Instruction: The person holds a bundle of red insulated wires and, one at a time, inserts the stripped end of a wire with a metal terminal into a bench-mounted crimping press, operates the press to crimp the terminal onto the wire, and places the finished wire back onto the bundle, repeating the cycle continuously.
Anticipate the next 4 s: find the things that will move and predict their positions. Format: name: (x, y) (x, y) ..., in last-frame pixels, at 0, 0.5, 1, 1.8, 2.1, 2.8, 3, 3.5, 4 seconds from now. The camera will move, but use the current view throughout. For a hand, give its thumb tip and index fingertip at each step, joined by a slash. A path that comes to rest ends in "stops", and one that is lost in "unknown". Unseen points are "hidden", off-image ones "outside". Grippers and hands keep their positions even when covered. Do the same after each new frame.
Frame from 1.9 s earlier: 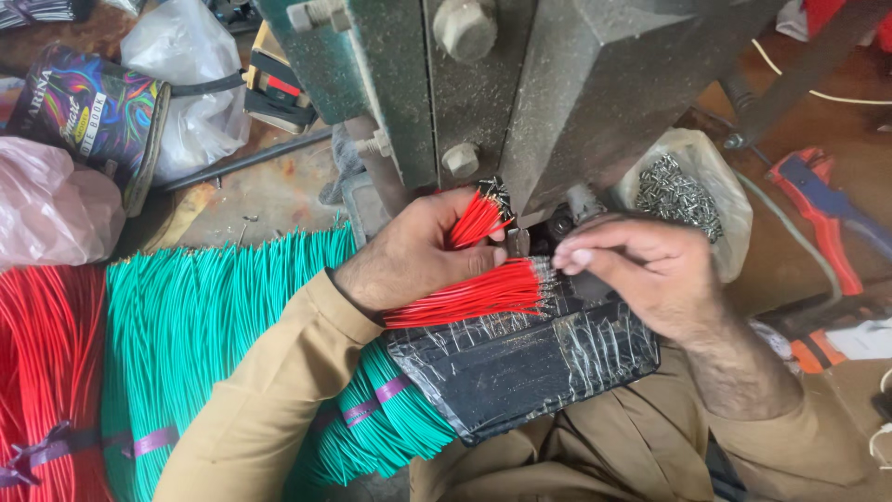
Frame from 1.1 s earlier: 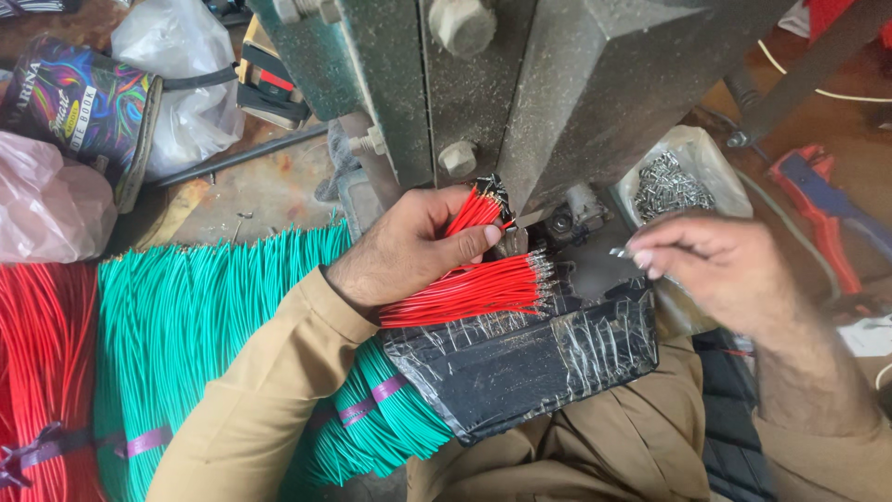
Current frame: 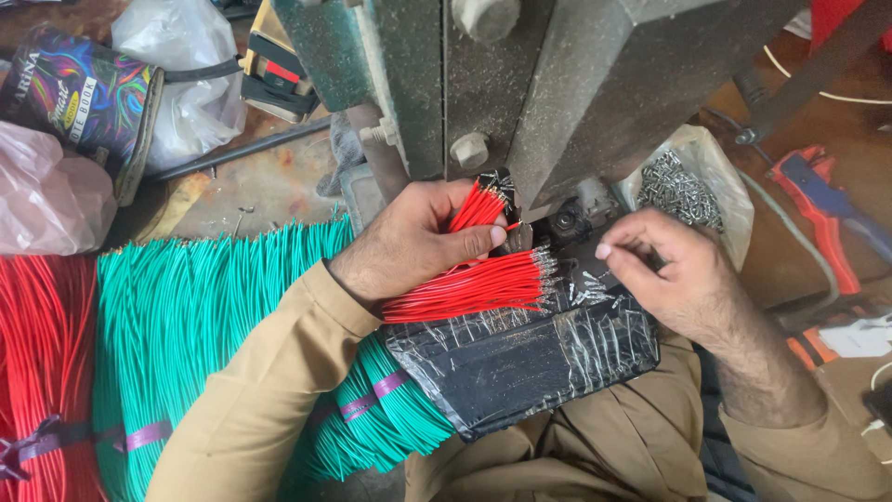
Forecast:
left hand: (499, 238)/(504, 230) (494, 231)/(497, 233) (500, 234)/(503, 231) (502, 236)/(505, 232) (501, 237)/(504, 226) (496, 233)/(494, 232) (498, 229)/(499, 229) (510, 258)/(508, 244) (499, 240)/(504, 222)
right hand: (607, 254)/(607, 245) (549, 222)/(547, 219) (546, 224)/(549, 225) (610, 272)/(607, 259) (593, 225)/(585, 219) (551, 226)/(552, 233) (546, 226)/(552, 241) (592, 275)/(591, 259) (552, 230)/(548, 223)

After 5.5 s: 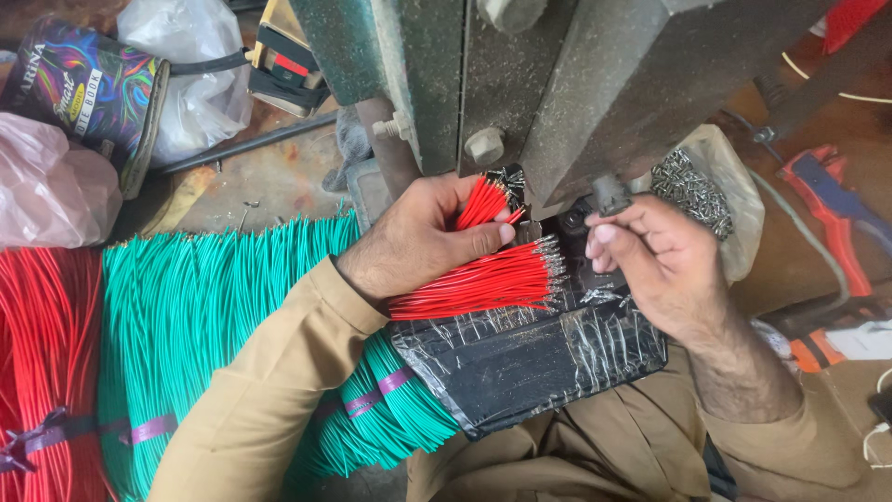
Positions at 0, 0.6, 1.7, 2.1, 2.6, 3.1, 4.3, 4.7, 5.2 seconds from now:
left hand: (508, 237)/(513, 225) (506, 233)/(512, 225) (514, 236)/(516, 227) (504, 231)/(509, 227) (502, 235)/(510, 227) (512, 255)/(507, 237) (510, 228)/(507, 230) (513, 246)/(516, 235) (514, 238)/(516, 230)
right hand: (601, 231)/(592, 224) (552, 222)/(554, 226) (608, 257)/(606, 248) (559, 223)/(558, 218) (556, 223)/(562, 233) (616, 273)/(604, 263) (562, 220)/(558, 228) (582, 255)/(571, 241) (616, 277)/(617, 265)

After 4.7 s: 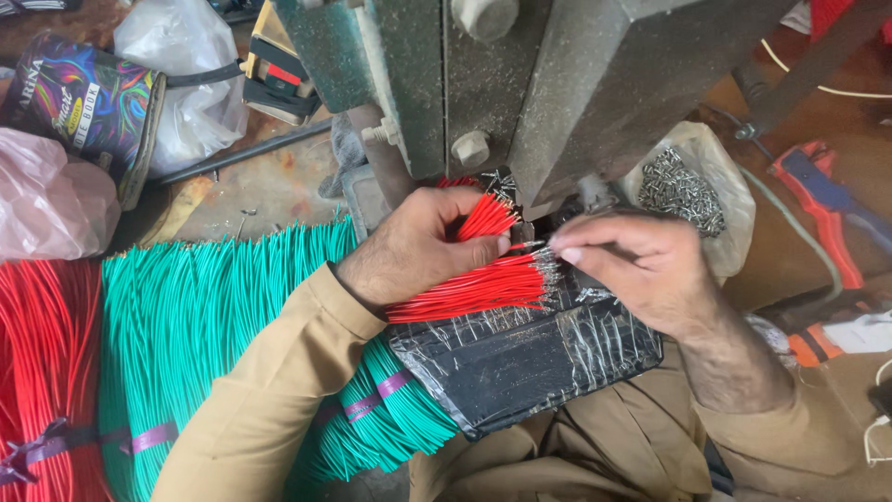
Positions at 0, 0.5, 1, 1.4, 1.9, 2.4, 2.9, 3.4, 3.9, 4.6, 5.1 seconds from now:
left hand: (505, 248)/(508, 238) (506, 241)/(508, 233) (503, 234)/(506, 228) (499, 233)/(500, 227) (501, 242)/(507, 233) (503, 240)/(506, 230) (497, 235)/(500, 228) (501, 231)/(501, 228) (505, 254)/(505, 235) (498, 230)/(499, 230) (496, 233)/(499, 228)
right hand: (573, 255)/(562, 242) (608, 276)/(608, 264) (574, 221)/(566, 216) (546, 226)/(549, 228) (560, 246)/(553, 235) (602, 255)/(597, 244) (566, 226)/(561, 211) (547, 225)/(550, 218) (603, 259)/(593, 245) (556, 222)/(552, 215) (551, 221)/(549, 228)

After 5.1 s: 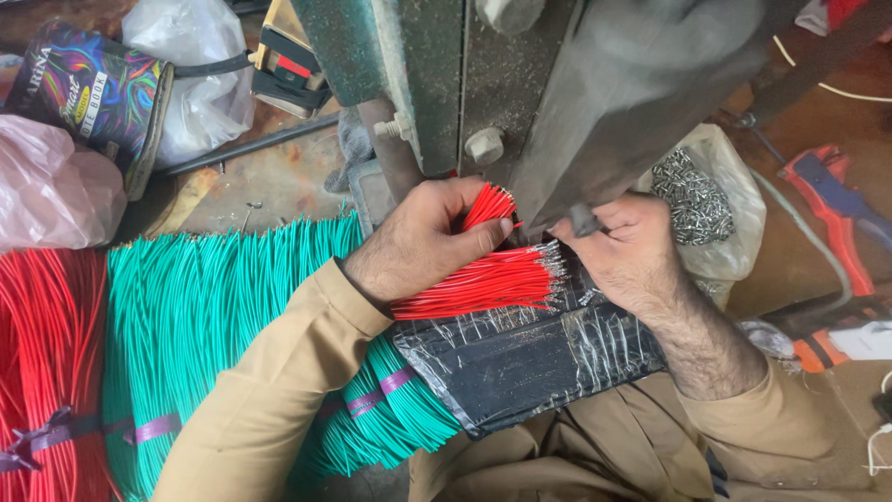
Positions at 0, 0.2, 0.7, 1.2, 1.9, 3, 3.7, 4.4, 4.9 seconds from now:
right hand: (558, 222)/(557, 229) (556, 226)/(554, 228) (600, 303)/(584, 290) (600, 226)/(592, 219) (558, 224)/(564, 235) (561, 224)/(557, 220) (560, 234)/(554, 227) (592, 244)/(589, 223) (556, 224)/(558, 231)

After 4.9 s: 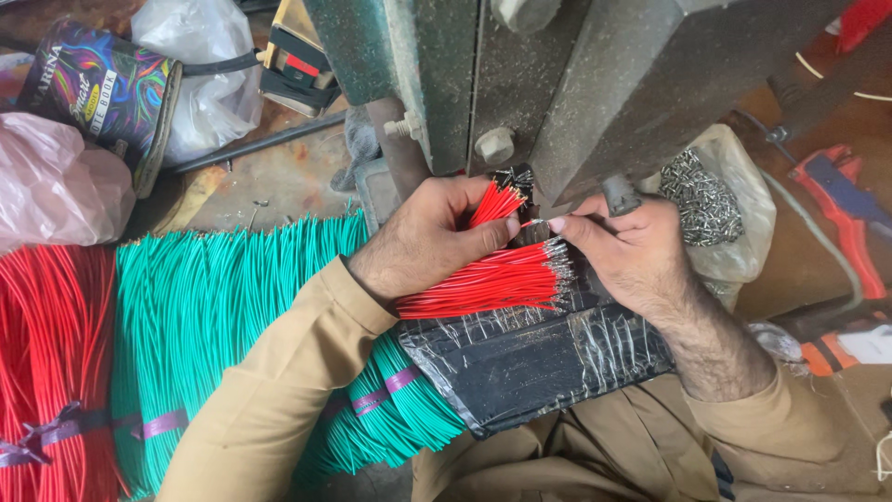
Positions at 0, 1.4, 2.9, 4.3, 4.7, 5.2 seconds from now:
small bundle of red wires with stripped ends: (493, 205) (497, 212) (497, 210) (501, 223) (500, 218) (505, 251)
pinch of small metal terminals: hidden hidden hidden hidden (685, 215) (709, 201)
left hand: (515, 231)/(520, 224) (519, 239)/(524, 227) (519, 234)/(519, 232) (515, 254)/(519, 243) (515, 250)/(521, 238) (524, 277)/(514, 256)
right hand: (562, 225)/(564, 232) (622, 264)/(614, 243) (624, 285)/(615, 270) (596, 252)/(586, 238) (693, 231)/(674, 200) (711, 193)/(702, 182)

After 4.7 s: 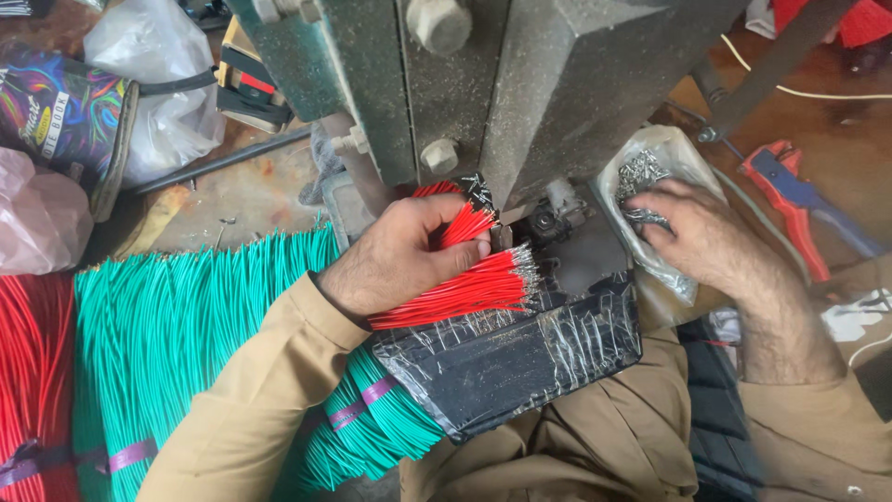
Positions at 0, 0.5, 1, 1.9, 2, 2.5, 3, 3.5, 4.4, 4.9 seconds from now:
small bundle of red wires with stripped ends: (466, 226) (472, 258) (472, 265) (453, 217) (452, 215) (460, 217) (461, 228) (463, 223) (458, 218) (465, 225)
pinch of small metal terminals: (643, 213) (663, 200) (580, 293) (570, 289) stops
left hand: (482, 256)/(487, 244) (491, 282)/(481, 261) (496, 292)/(486, 274) (480, 240)/(474, 234) (476, 238)/(472, 233) (478, 235)/(474, 233) (485, 254)/(481, 244) (484, 246)/(476, 241) (473, 239)/(474, 236) (483, 248)/(474, 248)
right hand: (651, 229)/(632, 200) (664, 193)/(655, 182) (599, 296)/(579, 281) (530, 222)/(526, 216) (528, 222)/(523, 217) (525, 229)/(529, 234) (551, 258)/(541, 247) (592, 236)/(585, 230) (523, 226)/(528, 228) (579, 276)/(579, 255)

